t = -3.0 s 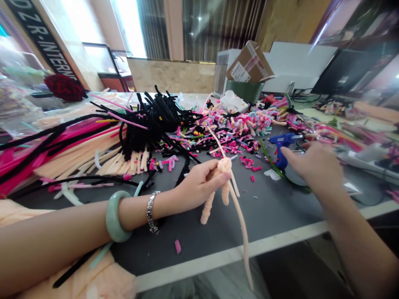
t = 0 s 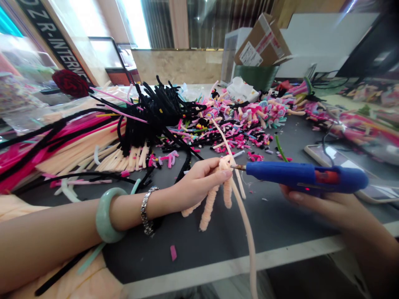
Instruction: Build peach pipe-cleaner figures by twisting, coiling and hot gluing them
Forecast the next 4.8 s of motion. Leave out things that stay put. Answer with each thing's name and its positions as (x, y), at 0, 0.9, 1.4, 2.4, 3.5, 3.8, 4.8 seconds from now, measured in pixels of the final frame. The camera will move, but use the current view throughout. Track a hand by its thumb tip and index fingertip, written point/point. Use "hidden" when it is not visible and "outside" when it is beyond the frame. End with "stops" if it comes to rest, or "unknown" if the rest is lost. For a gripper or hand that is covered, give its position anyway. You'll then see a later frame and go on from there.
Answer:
left hand: (234, 171)/(231, 178) (235, 169)/(231, 178) (224, 166)/(227, 177) (221, 166)/(224, 183) stops
right hand: (284, 195)/(287, 197) (284, 196)/(288, 198) (286, 196)/(280, 191) (284, 197)/(283, 196) (283, 197)/(292, 202) (285, 198)/(292, 201) (284, 197)/(289, 195)

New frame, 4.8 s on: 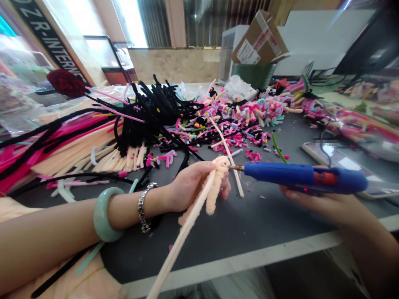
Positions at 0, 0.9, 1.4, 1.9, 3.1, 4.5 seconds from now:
blue hot glue gun: (305, 178) (309, 151) (310, 140) stops
peach pipe-cleaner figure: (218, 172) (219, 172) (220, 173) (221, 176) (222, 174) (232, 188)
left hand: (218, 165)/(220, 183) (218, 166)/(220, 182) (218, 165)/(222, 184) (223, 169)/(224, 187) (227, 167)/(227, 183) (236, 193)/(234, 198)

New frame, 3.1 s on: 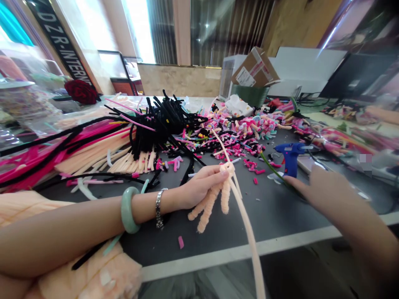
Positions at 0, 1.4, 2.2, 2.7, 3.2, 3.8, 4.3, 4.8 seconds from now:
peach pipe-cleaner figure: (226, 176) (233, 188) (244, 214) (245, 225) (245, 220) (245, 215) (240, 209) (240, 203)
left hand: (230, 170)/(229, 184) (237, 190)/(235, 196) (252, 240)/(241, 222) (246, 236)/(246, 222) (243, 229)/(242, 218) (243, 222)/(246, 215) (244, 226)/(243, 203) (241, 220)/(238, 185)
right hand: (282, 175)/(313, 177) (254, 196)/(249, 199) (264, 203)/(261, 197) (265, 208)/(268, 206) (268, 209)/(258, 203) (260, 215)/(255, 204) (252, 211)/(251, 202) (250, 203)/(249, 196)

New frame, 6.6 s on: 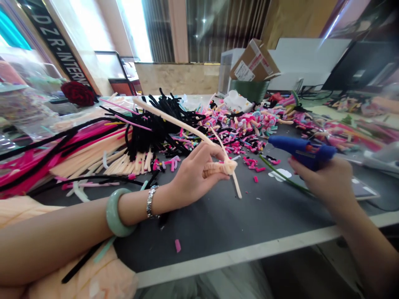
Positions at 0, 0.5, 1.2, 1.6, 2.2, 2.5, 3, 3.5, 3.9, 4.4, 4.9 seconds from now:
blue hot glue gun: (305, 153) (296, 168) (283, 180) (282, 180) stops
peach pipe-cleaner figure: (226, 168) (223, 171) stops
left hand: (229, 177)/(224, 163) (222, 174)/(223, 165) (221, 176)/(226, 169) stops
right hand: (289, 162)/(299, 166) (272, 180)/(272, 173) (265, 192)/(265, 185) (265, 192)/(266, 187) (266, 195)/(268, 187) (265, 195)/(268, 186) (265, 195)/(269, 189) (265, 195)/(269, 190) (265, 194)/(268, 189) stops

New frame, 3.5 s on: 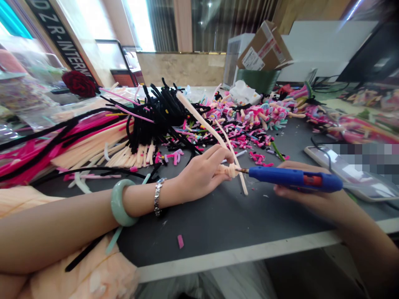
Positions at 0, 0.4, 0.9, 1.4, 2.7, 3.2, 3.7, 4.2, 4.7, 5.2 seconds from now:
blue hot glue gun: (296, 179) (298, 179) (296, 180) (296, 180) (299, 179) (305, 180) (306, 179) (306, 179) (302, 175) (297, 159)
left hand: (228, 173)/(232, 165) (228, 172)/(230, 163) (228, 171)/(231, 163) (229, 171)/(231, 163) (231, 171)/(229, 160) (235, 175)/(229, 159) (235, 175)/(229, 158) (234, 174)/(228, 158) (235, 176)/(229, 159) (236, 178)/(232, 161)
right hand: (274, 192)/(279, 187) (273, 191)/(277, 186) (274, 192)/(275, 185) (273, 192)/(275, 185) (274, 190)/(279, 187) (277, 192)/(282, 186) (276, 189)/(280, 185) (277, 189)/(284, 186) (275, 187)/(279, 178) (276, 165)/(295, 173)

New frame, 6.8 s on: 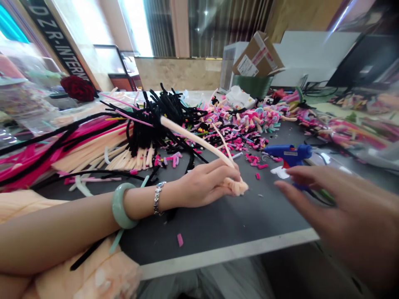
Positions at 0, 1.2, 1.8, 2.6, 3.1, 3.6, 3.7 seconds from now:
peach pipe-cleaner figure: (238, 187) (242, 195) (239, 186) (234, 175) stops
left hand: (234, 191)/(240, 182) (236, 200)/(242, 199) (237, 196)/(233, 181) (232, 185)/(229, 171) (234, 186)/(230, 171) stops

